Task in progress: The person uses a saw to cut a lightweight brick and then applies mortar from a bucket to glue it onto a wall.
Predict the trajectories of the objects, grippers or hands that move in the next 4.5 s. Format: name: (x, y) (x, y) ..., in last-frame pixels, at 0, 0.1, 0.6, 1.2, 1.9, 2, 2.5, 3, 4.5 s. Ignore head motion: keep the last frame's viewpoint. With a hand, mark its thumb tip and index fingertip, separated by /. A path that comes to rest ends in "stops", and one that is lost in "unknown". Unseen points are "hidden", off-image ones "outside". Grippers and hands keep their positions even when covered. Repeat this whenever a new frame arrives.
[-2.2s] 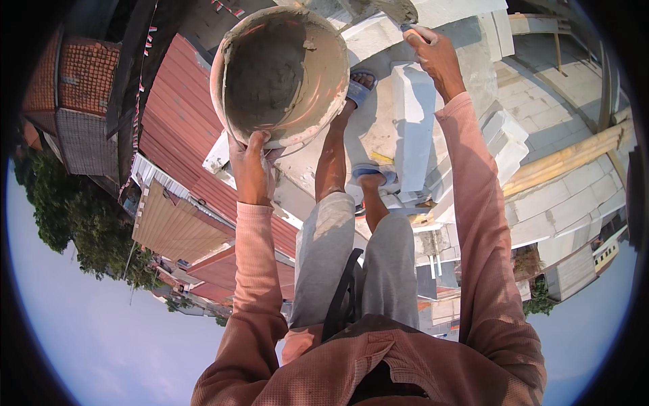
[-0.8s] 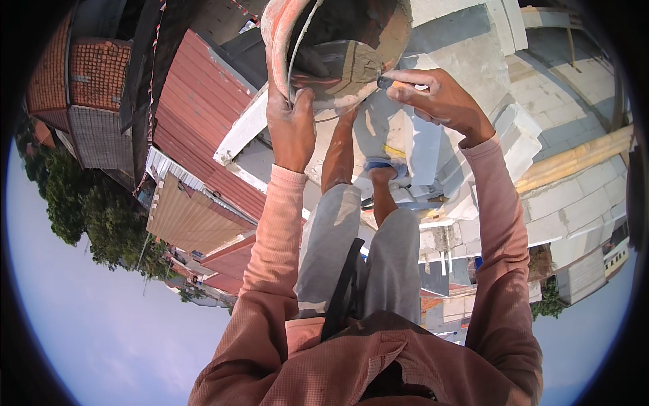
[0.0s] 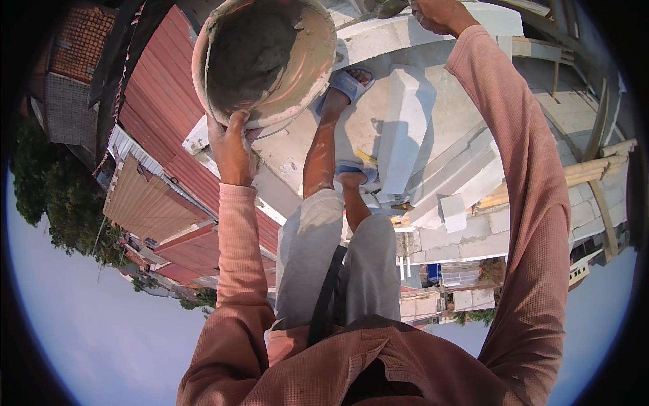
orange mortar bucket: (264, 61) (262, 64) (269, 68) (285, 64) (358, 68) (358, 65) (278, 37) (236, 84) (355, 90)
trowel with orange handle: (390, 7) (380, 7) (403, 18) (442, 67) (349, 96) (352, 91) (435, 59) hidden (342, 124)
left hand: (240, 111)/(232, 98) (240, 117)/(232, 104) (246, 125)/(237, 110) (255, 122)/(239, 96) (308, 123)/(291, 75) (313, 124)/(305, 86) (250, 93)/(240, 78) (220, 140)/(215, 133) (309, 137)/(299, 101)
right hand: (414, 18)/(419, 9) (400, 22)/(404, 14) (426, 53)/(423, 46) (493, 132)/(493, 95) (388, 126)/(388, 101) (381, 127)/(385, 102) (445, 107)/(454, 87) (410, 6)/outside (390, 148)/(385, 124)

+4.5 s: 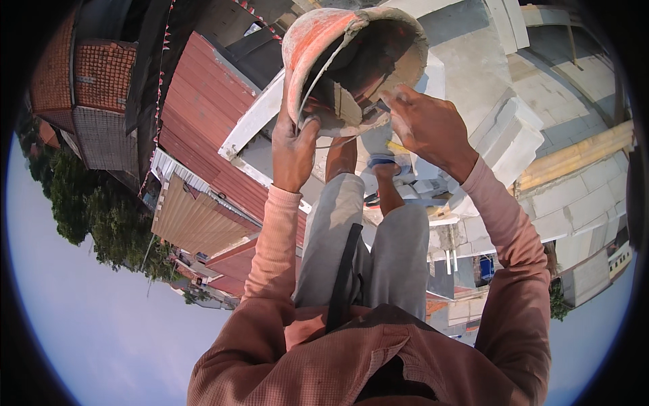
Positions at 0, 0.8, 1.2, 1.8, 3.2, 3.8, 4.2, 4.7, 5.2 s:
orange mortar bucket: (352, 71) (250, 92) (258, 112) (274, 100) (303, 59) (267, 110) (277, 110) (351, 101) (478, 94)
trowel with orange handle: (350, 106) outside outside hidden (409, 70) outside (387, 2) (503, 96) (453, 242)
left hand: (317, 119)/(304, 90) (243, 142)/(233, 132) (253, 161)/(244, 152) (262, 155)/(252, 143) (279, 119)/(267, 99) (259, 161)/(250, 150) (263, 162)/(257, 149) (314, 155)/(308, 134) (448, 103)/(448, 96)
right hand: (399, 121)/(390, 99) (432, 11)/(436, 2) outside outside (456, 82)/(449, 65) outside outside (527, 137)/(529, 122) (437, 255)/(430, 251)

